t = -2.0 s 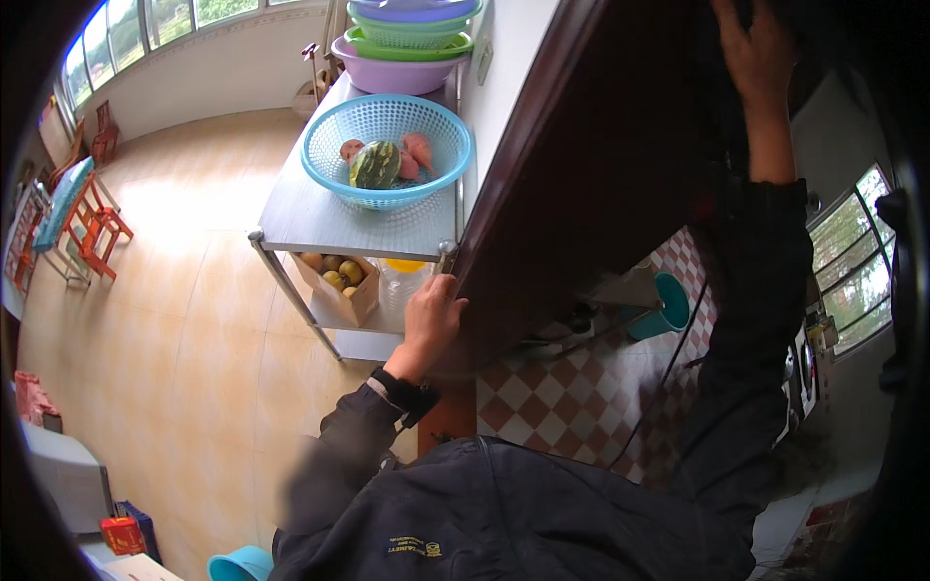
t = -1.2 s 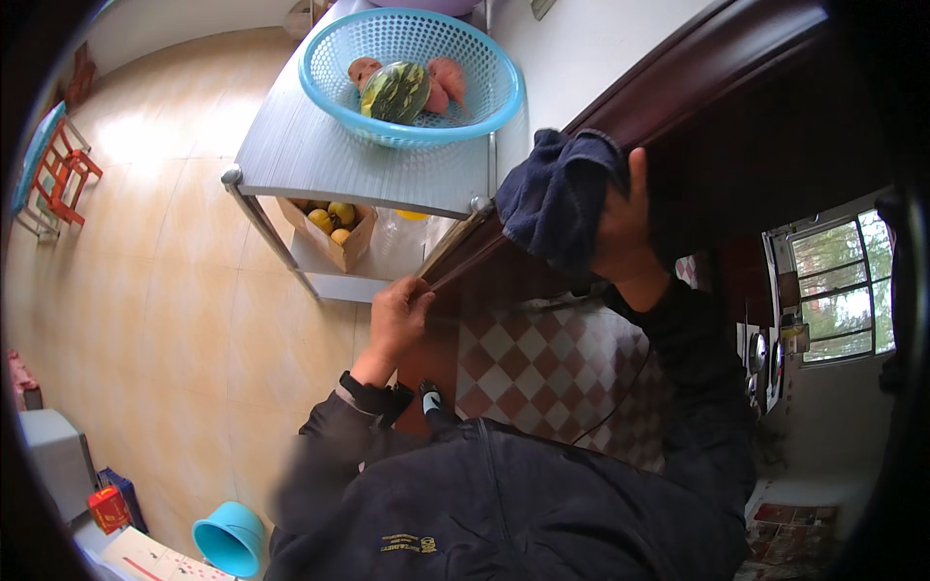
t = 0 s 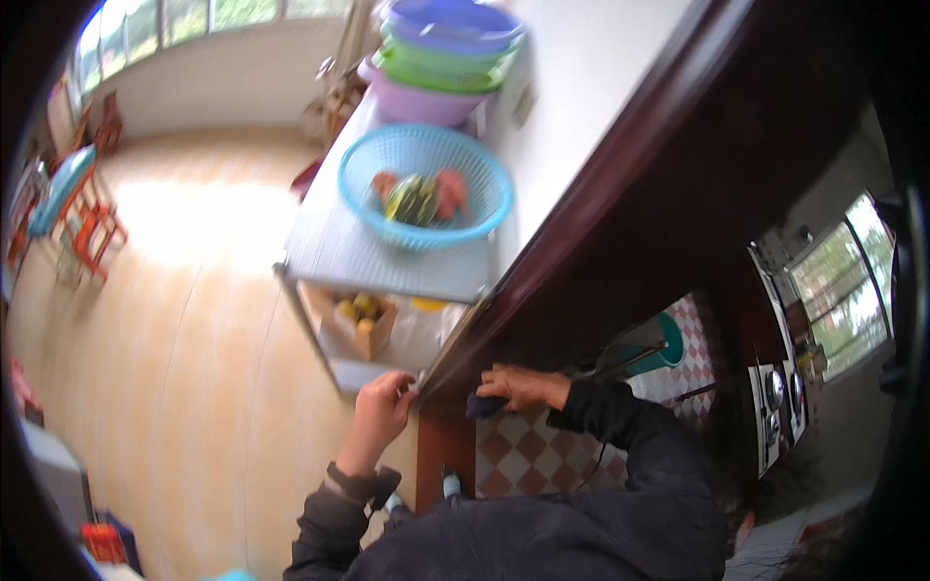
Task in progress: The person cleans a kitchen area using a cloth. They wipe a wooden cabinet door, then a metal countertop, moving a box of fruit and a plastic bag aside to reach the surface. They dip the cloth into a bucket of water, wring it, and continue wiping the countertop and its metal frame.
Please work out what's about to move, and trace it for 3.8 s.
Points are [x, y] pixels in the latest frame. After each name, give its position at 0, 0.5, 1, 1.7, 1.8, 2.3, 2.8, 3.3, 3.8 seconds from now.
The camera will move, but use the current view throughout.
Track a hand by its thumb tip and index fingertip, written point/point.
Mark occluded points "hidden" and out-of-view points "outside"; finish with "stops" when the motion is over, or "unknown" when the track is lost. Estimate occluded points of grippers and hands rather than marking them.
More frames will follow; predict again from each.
dark blue cloth: [485, 402] [772, 174] [715, 79] hidden hidden hidden [821, 68] [819, 136] hidden
left hand: [414, 392]/[410, 383] [525, 314]/[533, 258] [545, 287]/[540, 234] [539, 299]/[534, 242] [542, 300]/[534, 243] [533, 299]/[531, 242] [544, 292]/[531, 238] [538, 289]/[533, 237] [533, 294]/[531, 235]
right hand: [500, 410]/[485, 400] [710, 188]/[751, 166] [688, 108]/[702, 51] unknown

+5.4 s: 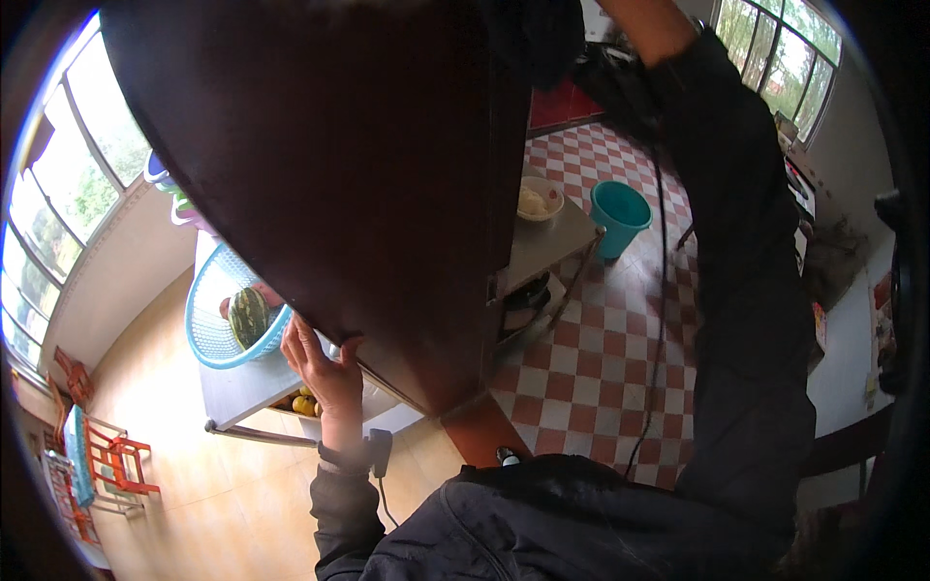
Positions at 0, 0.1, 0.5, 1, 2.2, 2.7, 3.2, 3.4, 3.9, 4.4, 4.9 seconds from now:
dark blue cloth: hidden [534, 52] [513, 139] [506, 288] [545, 329] [533, 315] [493, 289] [485, 313] [483, 356] [504, 277] [494, 342]
left hand: [355, 332]/[298, 306] [355, 333]/[296, 307] [354, 335]/[293, 310] [346, 332]/[290, 310] [347, 334]/[289, 313] [349, 331]/[290, 311] [342, 337]/[283, 315] [339, 335]/[282, 314] [328, 339]/[271, 316] [326, 338]/[268, 319] [316, 345]/[263, 324]

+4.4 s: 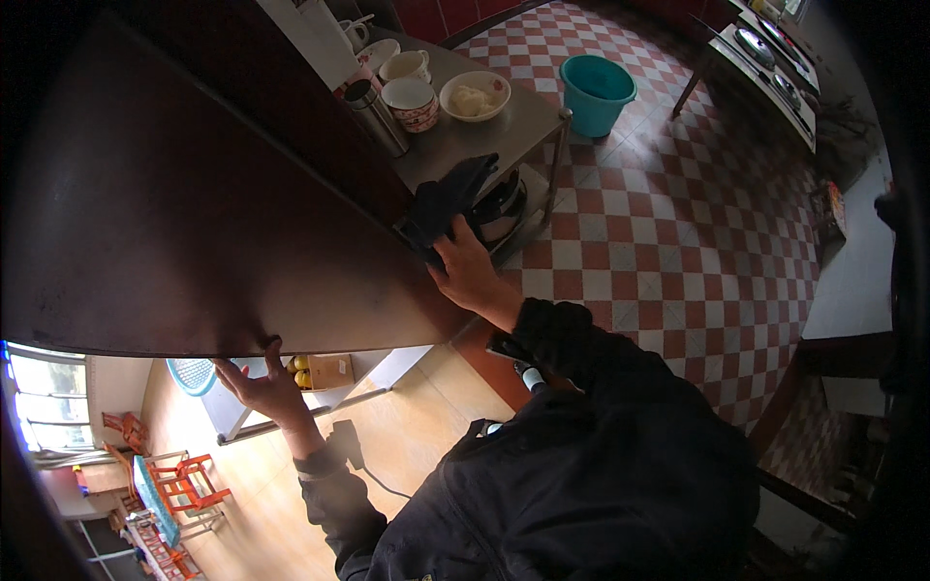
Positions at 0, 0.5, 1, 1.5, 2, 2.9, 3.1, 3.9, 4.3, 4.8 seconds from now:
dark blue cloth: [443, 203] [468, 266] [514, 296] [460, 302] [462, 280] [515, 324] [504, 328] [283, 356] [263, 393] [239, 398]
left hand: [269, 338]/[209, 346] [264, 346]/[209, 351] [279, 340]/[218, 347] [286, 326]/[223, 330] [288, 324]/[226, 328] [327, 331]/[254, 327] [333, 331]/[265, 332] [294, 458]/[278, 449] [265, 438]/[238, 426] [263, 438]/[250, 419]
right hand: [436, 263]/[429, 227] [480, 297]/[467, 280] [523, 299]/[518, 288] [458, 288]/[456, 274] [466, 279]/[453, 245] [508, 330]/[500, 309] [502, 338]/[495, 316] [271, 362]/[281, 352] [250, 398]/[254, 389] [229, 407]/[232, 397]

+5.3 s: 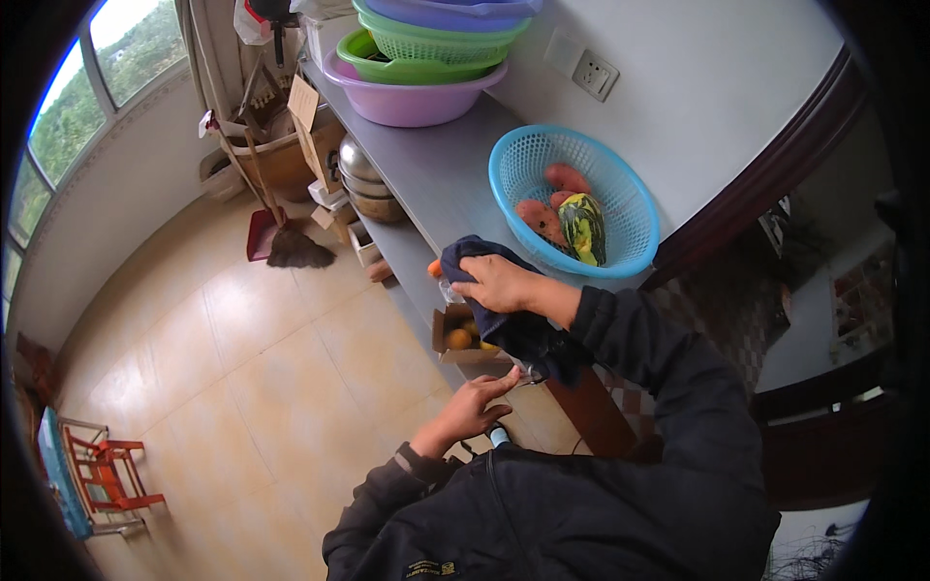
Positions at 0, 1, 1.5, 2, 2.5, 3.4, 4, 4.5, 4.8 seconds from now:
dark blue cloth: [501, 302] [438, 192] [448, 210] [315, 306] [292, 337] [308, 333] [310, 326] [308, 331] [308, 323]
carrot: [434, 269] [434, 269] [434, 269] [434, 269] [434, 269] [448, 270] [456, 267] [443, 270] [405, 264]
clear plastic bag: [449, 289] [449, 289] [449, 289] [449, 289] [449, 289] [474, 295] [458, 290] [429, 283] [422, 253]
left hand: [508, 411]/[521, 368] [468, 377]/[492, 350] [405, 352]/[420, 330] [308, 320]/[337, 326] [288, 340]/[300, 338] [301, 336]/[313, 336] [304, 329]/[317, 330] [300, 331]/[313, 335] [298, 323]/[315, 325]
right hand: [452, 287]/[467, 277] [405, 167]/[423, 162] [429, 177]/[439, 170] [300, 328]/[310, 318] [425, 266]/[469, 253] [440, 283]/[465, 275] [460, 261]/[462, 261] [431, 275]/[452, 269] [393, 282]/[407, 282]

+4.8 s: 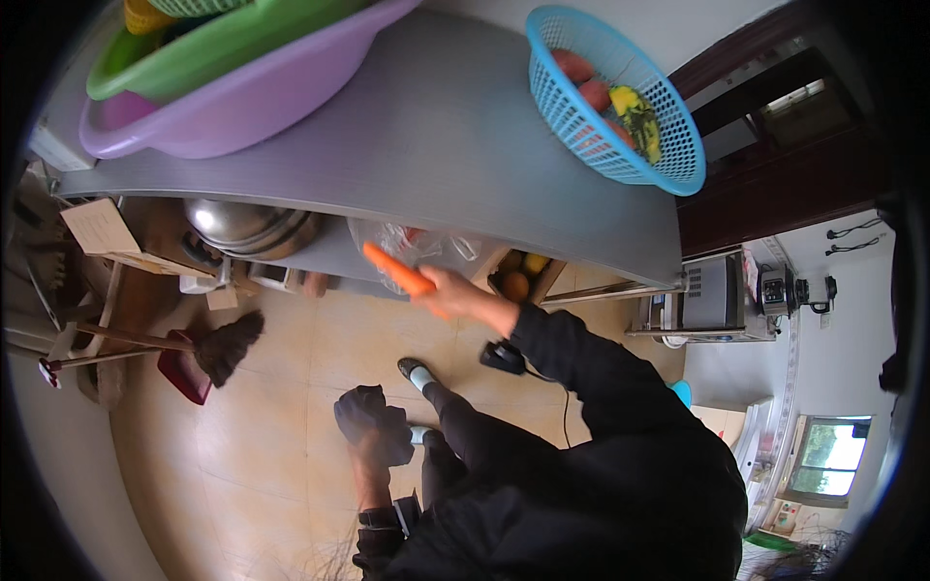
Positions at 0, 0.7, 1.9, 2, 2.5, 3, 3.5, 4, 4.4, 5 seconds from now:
dark blue cloth: [372, 421] [373, 426] [359, 466] [354, 462] [341, 464] [314, 481] [241, 495] [192, 510] [139, 500] [103, 487]
carrot: [398, 270] [593, 96] [635, 112] stops
clear plastic bag: [411, 243] [411, 243] [402, 260] [386, 285] [337, 337] [297, 389] [210, 486] [182, 515] [129, 495] [84, 450]
left hand: [373, 435]/[373, 412] [377, 440]/[376, 415] [362, 480]/[359, 462] [359, 478]/[355, 459] [349, 480]/[337, 456] [322, 492]/[309, 470] [256, 500]/[245, 475] [202, 512]/[197, 497] [143, 501]/[142, 487] [98, 483]/[102, 478]
right hand: [409, 301]/[412, 283] [607, 113]/[603, 96] [407, 262]/[405, 254] [395, 277]/[393, 275] [357, 335]/[353, 331] [322, 376]/[314, 375] [247, 490]/[240, 494] [168, 501]/[155, 499] [126, 486]/[120, 478] [81, 430]/[81, 428]

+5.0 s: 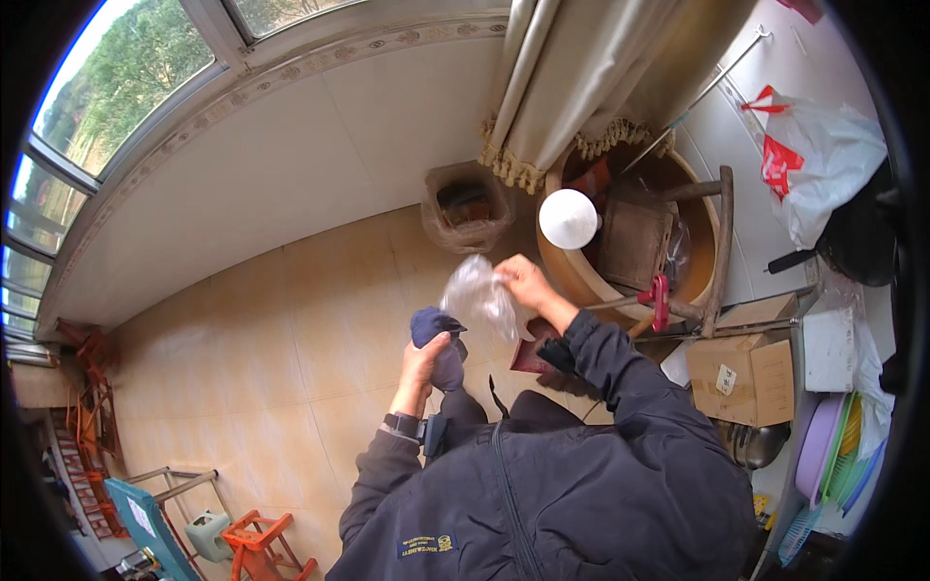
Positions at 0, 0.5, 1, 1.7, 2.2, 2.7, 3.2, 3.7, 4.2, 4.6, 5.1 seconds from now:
dark blue cloth: [437, 341] [372, 350] [375, 326] [410, 321] [500, 355] [550, 392] [566, 407] [648, 400] [687, 494] [694, 525] [753, 491]
clear plastic bag: [478, 295] [469, 167] [467, 168] [841, 274] hidden hidden hidden hidden hidden hidden hidden
left hand: [446, 336]/[442, 328] [373, 342]/[375, 334] [373, 319]/[374, 313] [415, 308]/[429, 303] [517, 344]/[520, 337] [565, 381]/[561, 372] [576, 397]/[567, 386] [657, 397]/[649, 393] [695, 496]/[680, 487] [713, 485]/[711, 474] [726, 433]/[734, 410]
right hand: [496, 277]/[494, 271] [483, 157]/[478, 158] [484, 149]/[473, 146] [836, 295]/[840, 286] unknown

